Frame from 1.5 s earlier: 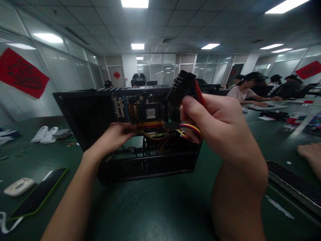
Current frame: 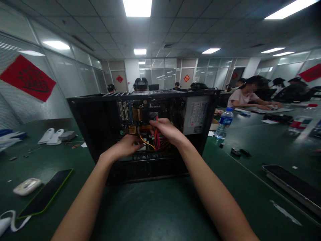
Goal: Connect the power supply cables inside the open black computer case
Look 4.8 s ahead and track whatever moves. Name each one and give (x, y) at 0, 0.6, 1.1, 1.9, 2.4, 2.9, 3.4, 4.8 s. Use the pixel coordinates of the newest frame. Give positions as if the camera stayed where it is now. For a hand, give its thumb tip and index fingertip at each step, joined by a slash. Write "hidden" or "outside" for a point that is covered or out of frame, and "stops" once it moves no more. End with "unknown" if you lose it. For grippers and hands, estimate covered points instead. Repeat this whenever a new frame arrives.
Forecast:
multicolored power cable bundle with black connectors: (155, 135) (152, 136) (149, 137) (151, 142) (154, 145) stops
right hand: (150, 122)/(152, 130) (146, 120)/(149, 130) (145, 122)/(151, 131) (158, 136)/(154, 134) (161, 142)/(159, 141) (160, 141)/(158, 140) stops

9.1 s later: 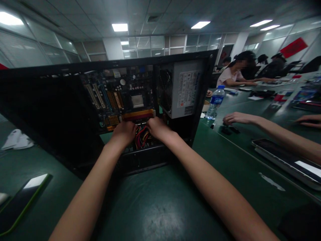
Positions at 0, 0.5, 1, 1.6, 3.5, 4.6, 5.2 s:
multicolored power cable bundle with black connectors: (142, 135) (142, 135) (141, 136) (140, 137) (139, 132) (146, 130) (144, 122)
left hand: (137, 128)/(135, 132) (137, 128)/(135, 132) (136, 128)/(134, 132) (136, 131)/(138, 130) (135, 128)/(137, 129) (141, 124)/(140, 111) (132, 112)/(137, 124)
right hand: (149, 127)/(148, 128) (150, 129)/(147, 129) (150, 129)/(148, 130) (138, 127)/(131, 124) (133, 142)/(146, 145) (135, 115)/(140, 125) (141, 113)/(145, 118)

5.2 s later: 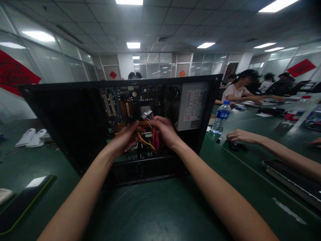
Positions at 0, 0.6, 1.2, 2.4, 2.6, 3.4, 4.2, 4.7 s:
multicolored power cable bundle with black connectors: (151, 131) (146, 135) (145, 137) (147, 139) (146, 139) (146, 139) (145, 136) (145, 136)
left hand: (141, 121)/(144, 132) (145, 129)/(144, 127) (143, 129)/(143, 127) (147, 132)/(143, 135) (149, 130)/(140, 135) (146, 132)/(135, 136) (146, 128)/(137, 133) (146, 127)/(137, 130)
right hand: (150, 122)/(153, 128) (145, 121)/(145, 132) (144, 122)/(146, 134) (146, 122)/(150, 136) (144, 123)/(152, 138) (143, 123)/(149, 137) (143, 129)/(144, 131) (144, 128)/(145, 131)

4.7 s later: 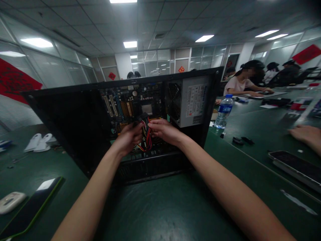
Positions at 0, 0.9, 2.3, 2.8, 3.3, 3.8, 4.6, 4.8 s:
left hand: (148, 126)/(139, 130) (151, 130)/(144, 131) (148, 130)/(141, 132) (151, 131)/(145, 132) stops

